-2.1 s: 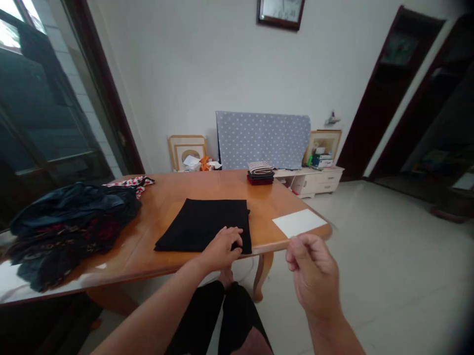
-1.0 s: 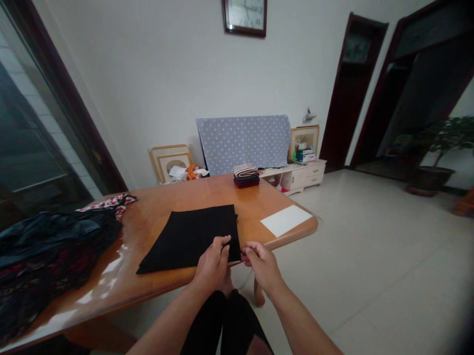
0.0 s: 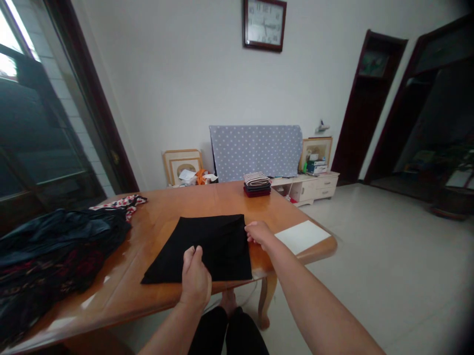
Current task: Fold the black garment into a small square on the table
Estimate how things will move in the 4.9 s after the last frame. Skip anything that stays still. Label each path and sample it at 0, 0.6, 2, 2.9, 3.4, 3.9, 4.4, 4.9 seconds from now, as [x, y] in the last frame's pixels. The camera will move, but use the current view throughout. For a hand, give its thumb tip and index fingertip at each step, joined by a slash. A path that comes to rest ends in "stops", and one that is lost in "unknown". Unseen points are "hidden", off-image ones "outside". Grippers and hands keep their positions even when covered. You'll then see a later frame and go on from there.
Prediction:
left hand: [201, 246]/[200, 250] [196, 247]/[195, 250] [247, 281]/[252, 280] [246, 273]/[250, 260] [246, 273]/[249, 260] [245, 272]/[248, 257] [187, 240]/[192, 236] [183, 252]/[186, 242]
right hand: [246, 230]/[245, 233] [237, 237]/[233, 235] [255, 226]/[252, 228] [237, 218]/[240, 219] [238, 212]/[238, 210] [235, 218]/[238, 216] [234, 228]/[236, 225] [215, 263]/[225, 242]

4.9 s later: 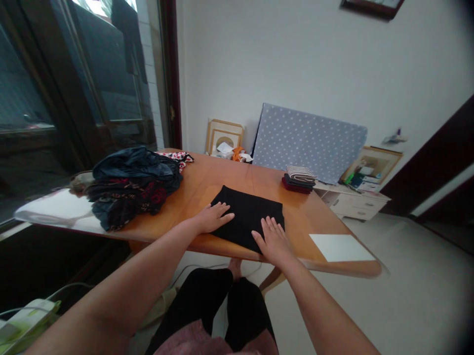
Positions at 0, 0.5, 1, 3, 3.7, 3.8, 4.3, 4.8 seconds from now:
black garment: [247, 218] [247, 218] [247, 218] [237, 225] [241, 222] [241, 222] [245, 225] [245, 227]
left hand: [231, 214]/[230, 207] [199, 206]/[202, 210] [206, 223]/[210, 219] [209, 212]/[203, 213] [208, 213]/[203, 212] [208, 212]/[203, 212] [203, 207]/[201, 210] [198, 210]/[202, 207]

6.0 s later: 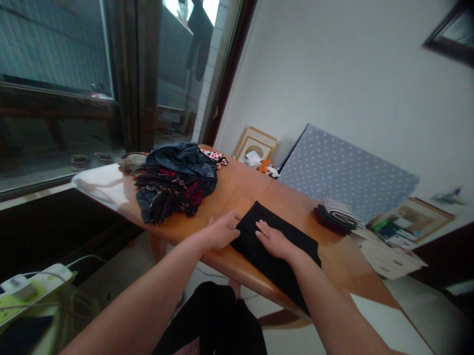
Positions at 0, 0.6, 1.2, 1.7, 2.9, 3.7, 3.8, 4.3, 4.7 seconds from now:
left hand: [237, 233]/[240, 223] [231, 237]/[236, 227] [238, 224]/[242, 222] [249, 247]/[252, 232] [273, 215]/[265, 204] stops
right hand: [257, 233]/[256, 224] [257, 234]/[257, 224] [256, 234]/[257, 224] [257, 234]/[260, 224] [277, 246]/[279, 236] [289, 225]/[294, 223] [290, 225]/[297, 224] unknown

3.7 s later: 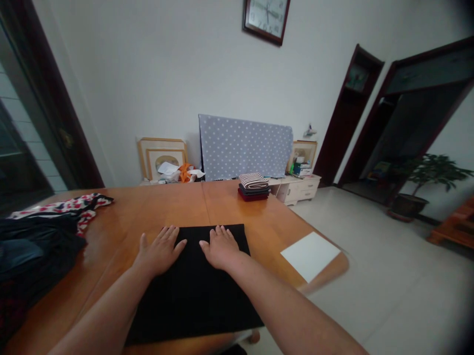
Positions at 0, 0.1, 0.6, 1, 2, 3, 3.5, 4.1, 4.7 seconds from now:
left hand: [185, 242]/[179, 229] [185, 242]/[178, 229] [184, 242]/[176, 229] [184, 241]/[175, 229] [180, 252]/[174, 237] [156, 257]/[158, 242] [163, 242]/[175, 224] [163, 240]/[167, 235] [133, 264]/[142, 255]

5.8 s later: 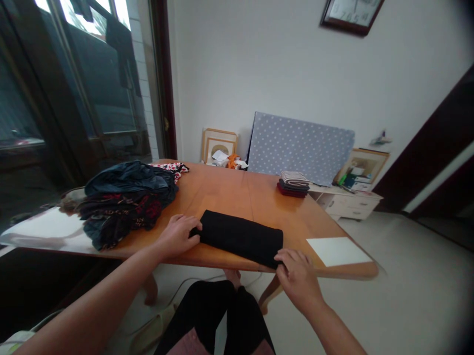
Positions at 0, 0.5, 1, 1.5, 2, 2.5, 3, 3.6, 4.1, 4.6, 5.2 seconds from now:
black garment: [240, 239] [240, 239] [241, 226] stops
left hand: [198, 234]/[201, 231] [216, 216]/[220, 209] [214, 208]/[213, 206] [225, 215]/[225, 209] [225, 221]/[224, 212] [240, 225]/[241, 213] [244, 230]/[240, 214] [235, 226]/[230, 213] [202, 216]/[198, 209] [227, 224]/[224, 212] [227, 228]/[224, 216]
right hand: [284, 265]/[277, 259] [278, 233]/[276, 224] [276, 216]/[274, 212] [282, 226]/[286, 236] [284, 235]/[287, 241] [247, 209]/[247, 205] [249, 221]/[258, 213] [252, 223]/[263, 215] stops

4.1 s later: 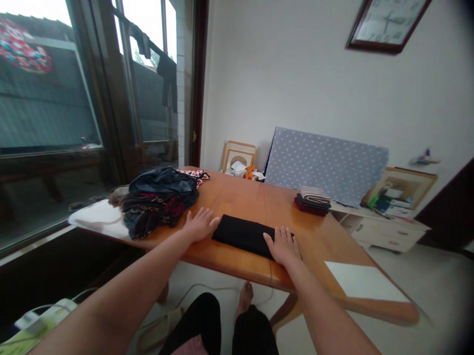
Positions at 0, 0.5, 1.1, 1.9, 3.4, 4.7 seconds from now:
left hand: [219, 220]/[216, 214] [242, 232]/[239, 220] [241, 236]/[239, 223] [248, 248]/[249, 250] [261, 230]/[261, 226] [221, 238]/[226, 236]
right hand: [266, 235]/[278, 228] [266, 236]/[278, 229] [266, 233]/[277, 227] [265, 226]/[265, 225] [282, 235]/[284, 220] [302, 272]/[290, 259]

